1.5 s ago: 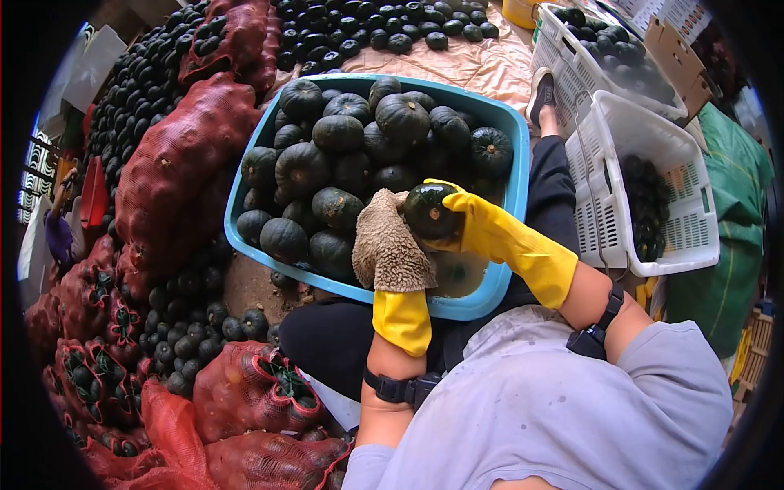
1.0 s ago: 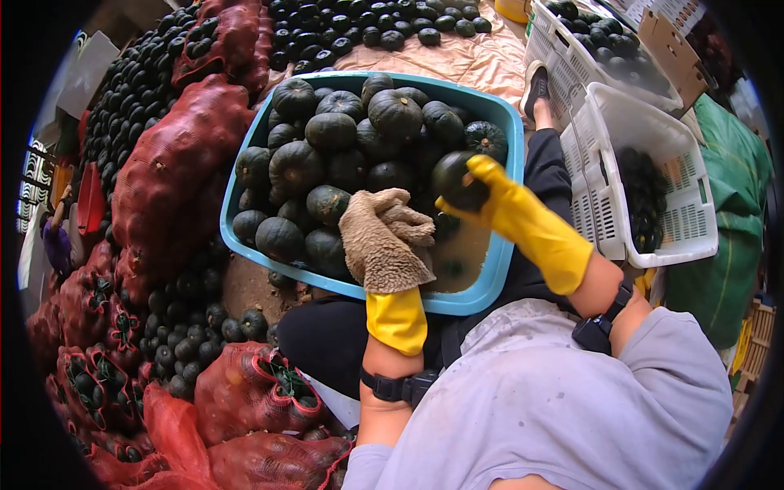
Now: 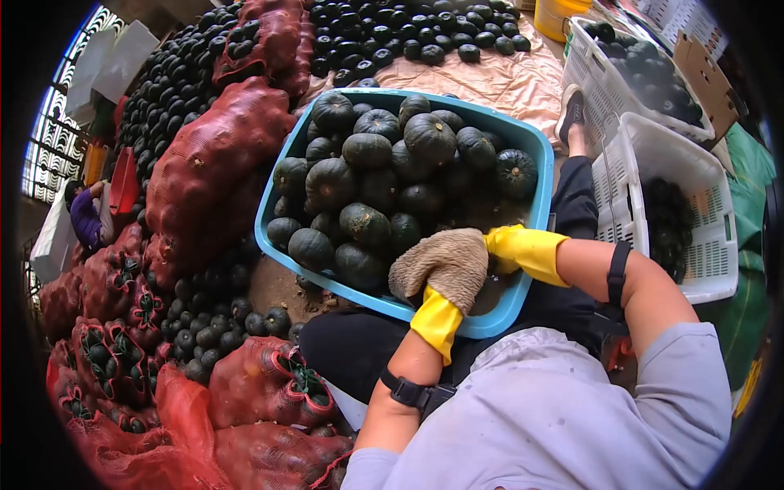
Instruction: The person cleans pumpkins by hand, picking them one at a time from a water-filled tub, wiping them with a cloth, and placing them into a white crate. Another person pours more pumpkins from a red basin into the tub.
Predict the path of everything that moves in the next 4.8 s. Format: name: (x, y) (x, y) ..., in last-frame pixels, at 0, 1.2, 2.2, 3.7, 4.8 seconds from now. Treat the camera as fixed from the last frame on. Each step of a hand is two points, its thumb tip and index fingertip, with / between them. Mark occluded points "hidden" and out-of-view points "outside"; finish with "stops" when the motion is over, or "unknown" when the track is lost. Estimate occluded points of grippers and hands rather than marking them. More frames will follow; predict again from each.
beige cloth: (441, 266) (433, 270) (422, 273) (414, 256) (423, 262)
dark green pumpkin: hidden (451, 236) (442, 242) (477, 233) (458, 250)
left hand: (473, 249)/(466, 245) (482, 244)/(459, 212) (452, 240)/(427, 228) (446, 217)/(446, 210) (463, 244)/(445, 223)
right hand: (501, 272)/(482, 254) (440, 251)/(442, 217) (440, 244)/(440, 214) (489, 238)/(475, 199) (463, 251)/(452, 226)

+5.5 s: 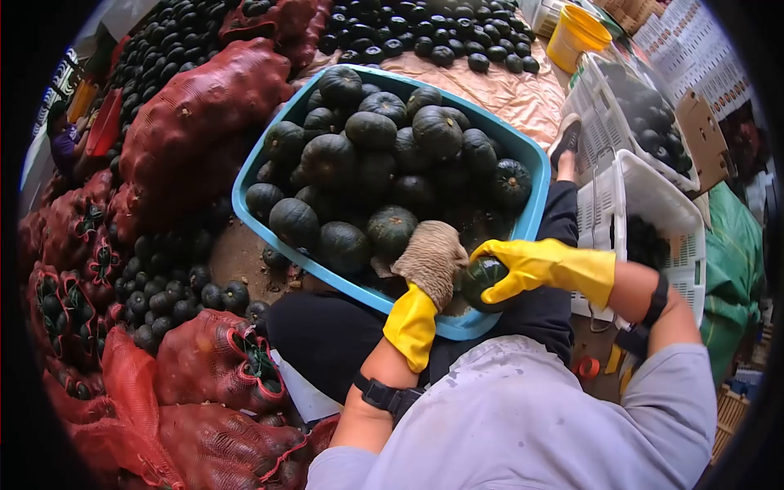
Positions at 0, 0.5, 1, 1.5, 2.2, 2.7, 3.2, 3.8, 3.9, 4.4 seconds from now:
beige cloth: (429, 260) (389, 267) (425, 258) (408, 245) (416, 258) (409, 256) (401, 253) (414, 255) (407, 258) (405, 252)
mottled green pumpkin: (391, 230) (382, 227) (480, 227) (448, 278) (448, 224) (449, 247) (440, 247) (473, 254) (482, 240) hidden
left hand: (461, 258)/(454, 253) (448, 254)/(442, 238) (481, 234)/(472, 240) (474, 239)/(458, 210) (467, 241)/(428, 208) (447, 244)/(430, 209) (426, 227)/(427, 220) (447, 224)/(429, 231) (397, 213)/(413, 227) (392, 209)/(405, 226)
right hand: (490, 302)/(476, 260) (377, 247)/(370, 210) (491, 232)/(481, 190) (435, 285)/(435, 249) (449, 219)/(468, 182) (444, 267)/(443, 214) (438, 261)/(441, 207) (494, 220)/(459, 229) (479, 231)/(472, 216) (459, 258)/(457, 248)

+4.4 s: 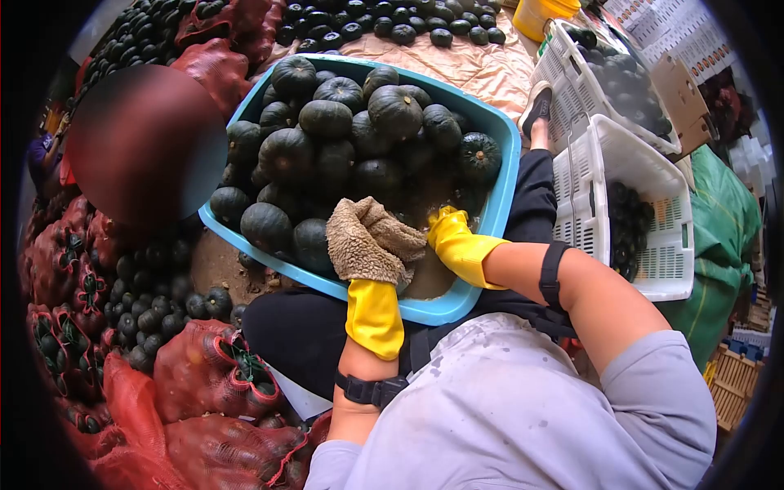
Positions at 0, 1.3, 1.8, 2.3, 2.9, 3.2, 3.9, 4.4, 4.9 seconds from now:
beige cloth: (371, 241) (356, 235) (389, 240) (378, 245) (376, 244) (377, 246) (376, 242) (373, 236) (381, 226)
large dark green pumpkin: (394, 111) (396, 210) (430, 221) (421, 235) (416, 229) (412, 232) (396, 84) (385, 2) hidden
left hand: (353, 198)/(367, 214) (367, 194)/(367, 200) (426, 210)/(416, 195) (426, 234)/(408, 198) (421, 228)/(393, 195) (431, 238)/(386, 195) (375, 204)/(379, 205) (346, 199)/(370, 197) (409, 187)/(404, 186)
right hand: (433, 238)/(431, 229) (394, 251)/(368, 186) (419, 214)/(413, 185) (424, 249)/(412, 195) (423, 235)/(418, 196) (417, 254)/(411, 193) (440, 253)/(432, 238) (431, 66)/(411, 52) (407, 218)/(404, 167)

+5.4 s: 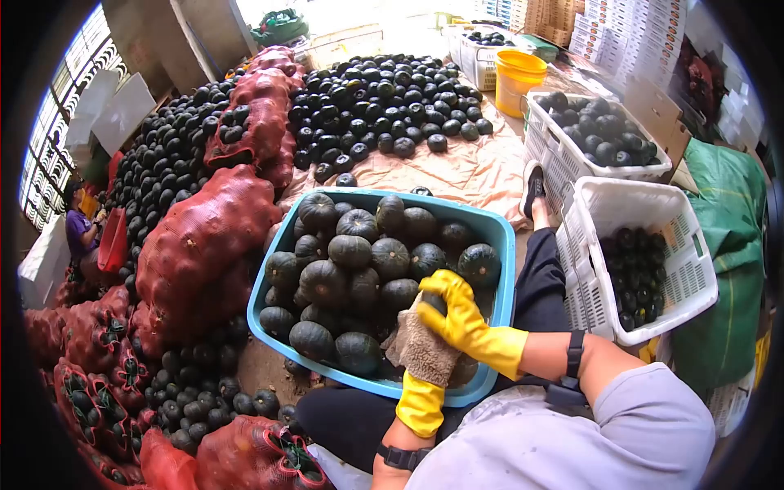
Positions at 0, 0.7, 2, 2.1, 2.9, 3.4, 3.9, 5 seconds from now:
beige cloth: (423, 344) (409, 347) (409, 346) (404, 344) (396, 344) (395, 341) (402, 344) (390, 350)
small dark green pumpkin: (431, 304) (427, 327) (423, 318) (427, 335) (428, 325) (428, 318) (687, 220) hidden
left hand: (457, 312)/(452, 302) (446, 329)/(418, 306) (443, 328)/(410, 301) (426, 321)/(412, 312) (378, 309)/(394, 307) (430, 324)/(406, 303) (377, 313)/(387, 307) (382, 323)/(393, 317)
right hand: (423, 310)/(425, 287) (427, 334)/(418, 297) (417, 331)/(422, 296) (420, 334)/(420, 310) (452, 355)/(451, 339) (422, 316)/(418, 302) (591, 212)/(577, 200) (459, 295)/(437, 296)

